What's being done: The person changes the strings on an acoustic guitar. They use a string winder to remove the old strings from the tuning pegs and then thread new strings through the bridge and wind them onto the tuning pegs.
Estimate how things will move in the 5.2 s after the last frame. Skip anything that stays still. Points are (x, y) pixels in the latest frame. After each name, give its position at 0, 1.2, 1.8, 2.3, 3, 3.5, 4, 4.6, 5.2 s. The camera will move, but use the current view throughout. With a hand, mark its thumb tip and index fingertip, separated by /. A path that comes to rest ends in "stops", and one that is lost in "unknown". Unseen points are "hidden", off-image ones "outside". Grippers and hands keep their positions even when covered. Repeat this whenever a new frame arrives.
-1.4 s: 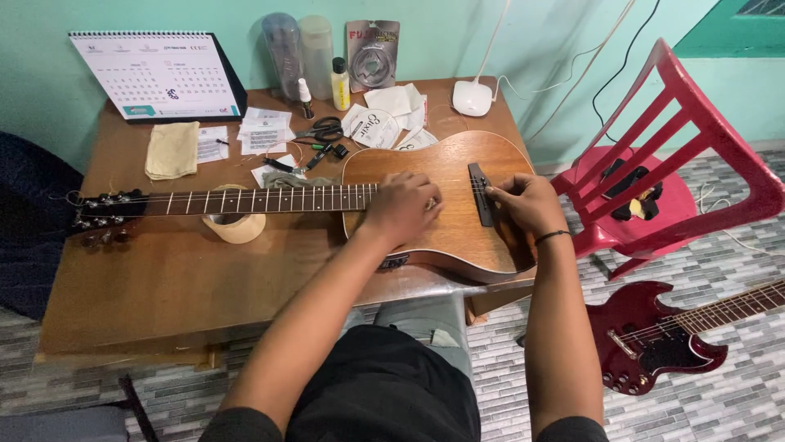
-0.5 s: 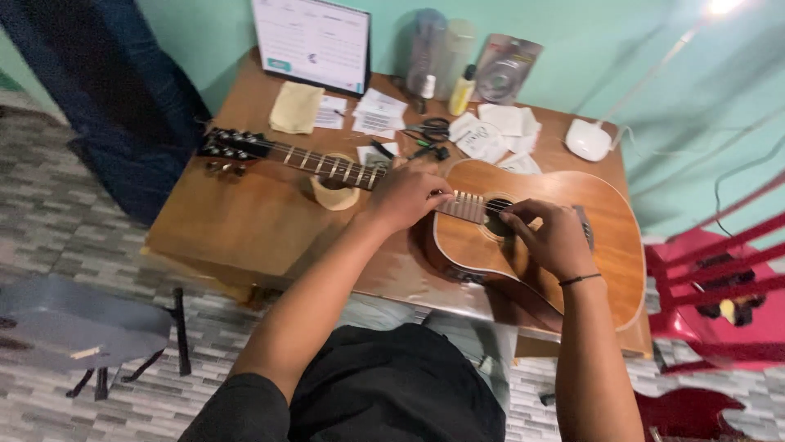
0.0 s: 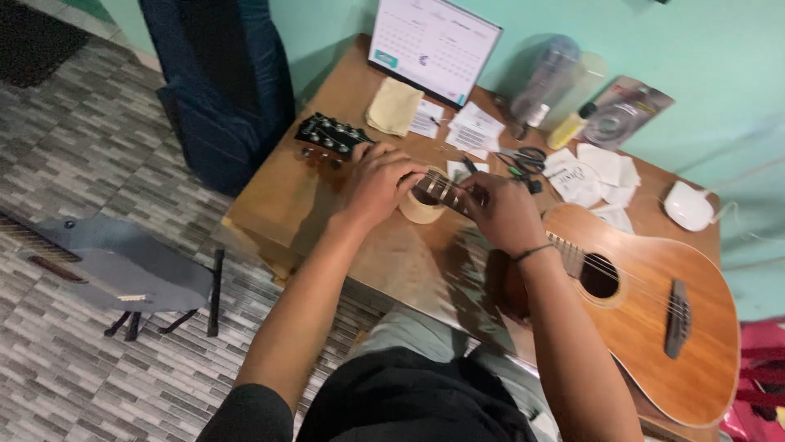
brown wooden acoustic guitar: (567, 255) (567, 255) (567, 255) (567, 255) (567, 255) (567, 255) (559, 255) (577, 247) (531, 206)
thin metal guitar string: (442, 185) (311, 133) (313, 136) (311, 136) (309, 136) (313, 137) (309, 130) (299, 94) (267, 92)
left hand: (423, 176)/(423, 173) (290, 140)/(293, 130) (306, 140)/(312, 131) (301, 141)/(304, 137) (301, 143)/(303, 136) (301, 142)/(304, 135) (288, 134)/(291, 125) (269, 109)/(259, 86) (218, 111)/(176, 76)
right hand: (464, 192)/(463, 188) (315, 126)/(317, 126) (323, 134)/(320, 130) (327, 141)/(328, 137) (324, 137)/(323, 138) (325, 132)/(326, 131) (317, 125)/(318, 123) (305, 90)/(306, 90) (304, 88)/(307, 86)

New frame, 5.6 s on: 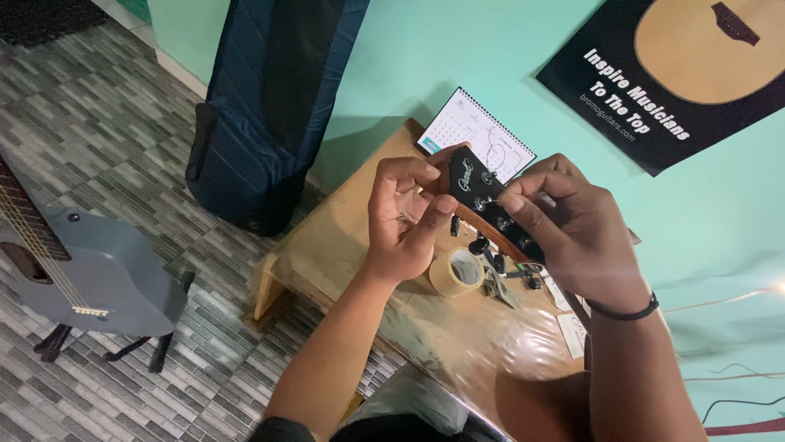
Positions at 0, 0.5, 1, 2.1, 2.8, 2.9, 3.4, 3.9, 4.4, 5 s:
brown wooden acoustic guitar: (581, 313) (552, 299) (630, 367) (628, 362) (630, 363) (631, 364) (626, 364) (635, 365) (644, 369) (650, 371)
thin metal guitar string: (491, 200) (472, 198) (450, 197) (446, 198) (449, 196) (450, 197) (441, 196) (443, 193) (444, 204) (439, 200)
left hand: (449, 203)/(434, 176) (433, 195)/(449, 185) (438, 208)/(436, 197) (407, 193)/(407, 183) (442, 207)/(435, 194) (445, 201)/(441, 191) (433, 195)/(434, 191) (430, 196)/(432, 185) (435, 199)/(429, 180) (406, 194)/(420, 189)
right hand: (508, 198)/(504, 205) (495, 188)/(493, 199) (469, 190)/(466, 202) (459, 193)/(464, 203) (464, 189)/(461, 198) (460, 189)/(456, 199) (448, 199)/(450, 199) (456, 198)/(455, 199) (456, 206)/(452, 205) (448, 198)/(446, 202)

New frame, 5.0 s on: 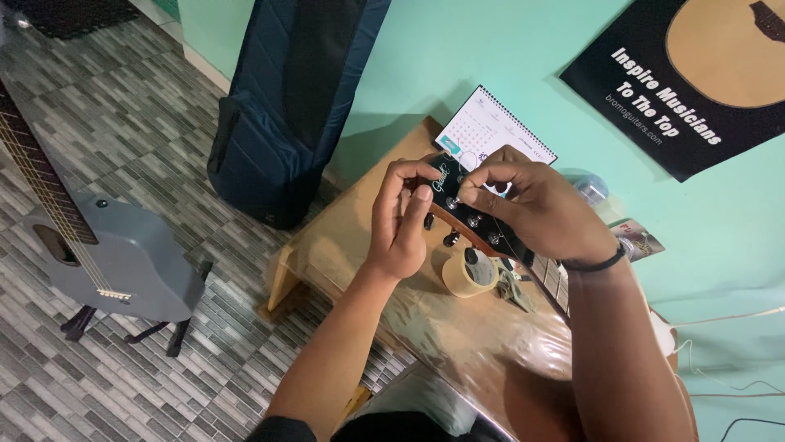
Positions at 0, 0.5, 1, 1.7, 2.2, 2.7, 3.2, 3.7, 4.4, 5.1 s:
brown wooden acoustic guitar: (667, 381) (665, 382) (653, 378) (629, 352) (594, 357) (583, 358) (574, 357) (571, 356) (570, 358) (588, 362)
thin metal guitar string: (454, 196) (452, 197) (441, 188) (418, 199) (410, 207) (408, 213) (398, 213) (388, 207) (381, 205) (394, 196)
left hand: (421, 189)/(435, 185) (454, 203)/(447, 197) (425, 185)/(422, 188) (397, 190)/(396, 193) (384, 195)/(384, 197) (373, 203)/(378, 206) (370, 200)/(370, 204) (377, 205)/(378, 206) (369, 206)/(373, 206) (379, 193)/(382, 198)
right hand: (463, 195)/(461, 199) (458, 195)/(455, 193) (461, 202)/(455, 172) (431, 212)/(429, 186) (437, 214)/(433, 209) (438, 223)/(439, 220) (422, 222)/(424, 221) (399, 204)/(401, 204) (392, 204)/(388, 201) (406, 195)/(403, 193)

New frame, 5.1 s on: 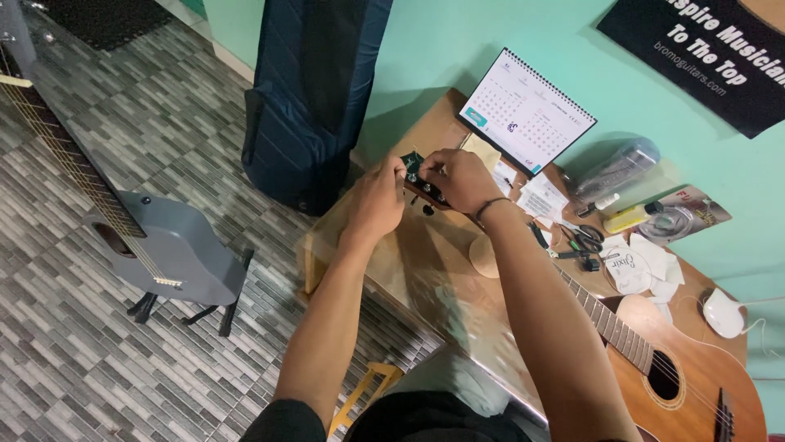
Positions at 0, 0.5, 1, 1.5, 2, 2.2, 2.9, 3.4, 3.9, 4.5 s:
thin metal guitar string: (413, 176) (415, 181) (419, 181) (416, 182) (416, 183) (418, 183) (417, 184) (421, 187) (441, 206) (519, 256)
left hand: (397, 174)/(401, 178) (406, 177)/(403, 177) (413, 182)/(410, 181) (402, 182)/(404, 186) (405, 182)/(406, 181) (411, 184)/(409, 182) (407, 185)/(408, 186) (398, 185)/(402, 188) (401, 189)/(400, 190) (487, 226)/(481, 221)
right hand: (427, 174)/(423, 172) (427, 181)/(427, 177) (428, 181)/(431, 178) (427, 180)/(428, 178) (428, 178)/(427, 179) (426, 180)/(426, 177) (428, 181)/(427, 179) (435, 183)/(430, 173) (483, 228)/(485, 221) (550, 287)/(558, 280)

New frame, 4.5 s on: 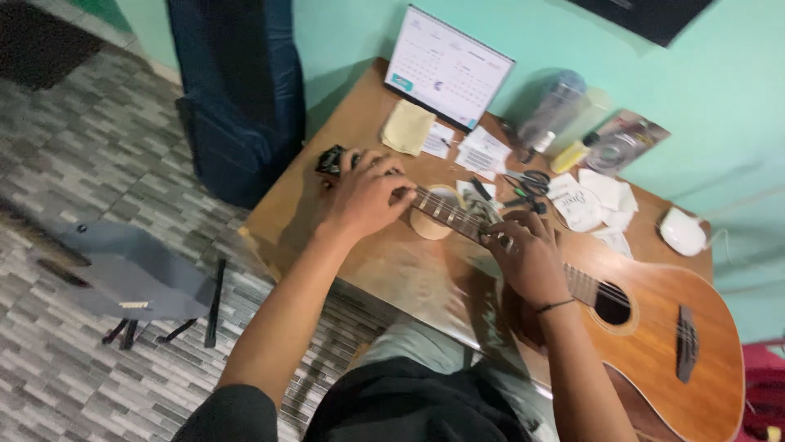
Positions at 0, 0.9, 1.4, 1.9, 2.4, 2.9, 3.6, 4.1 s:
thin metal guitar string: (450, 217) (666, 328) (658, 323) (627, 299) (507, 233) (417, 188) (397, 183) (392, 184)
left hand: (412, 192)/(407, 189) (627, 306)/(625, 301) (631, 310)/(630, 307) (596, 277)/(597, 276) (484, 223)/(483, 221) (400, 182)/(398, 181) (380, 180)/(382, 180) (375, 178)/(375, 176)
right hand: (487, 242)/(494, 233) (701, 360)/(711, 342) (737, 364)/(736, 347) (666, 328)/(667, 324) (530, 243)/(531, 241) (434, 196)/(438, 192) (418, 194)/(413, 188) (418, 202)/(409, 194)

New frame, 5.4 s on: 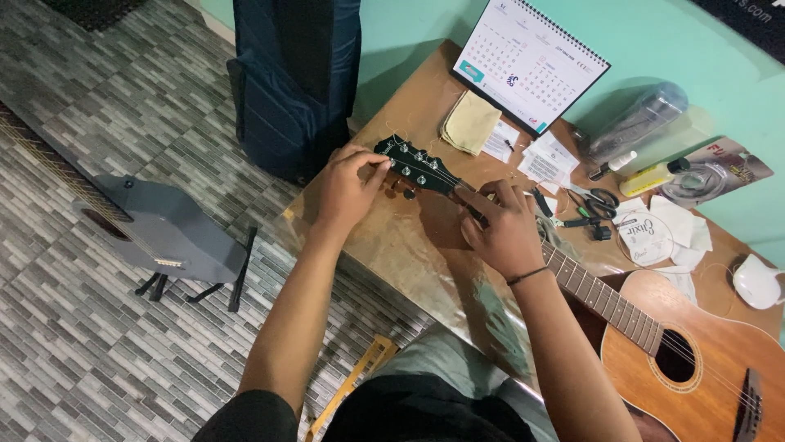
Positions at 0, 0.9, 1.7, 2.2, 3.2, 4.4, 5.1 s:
thin metal guitar string: (427, 179) (428, 182) (440, 187) (443, 186) (426, 185) stops
right hand: (464, 214)/(460, 195) (465, 210)/(469, 204) (494, 211)/(497, 216) (496, 205)/(500, 203) (381, 180)/(373, 198) (379, 173)/(381, 190) (385, 185)/(374, 197)

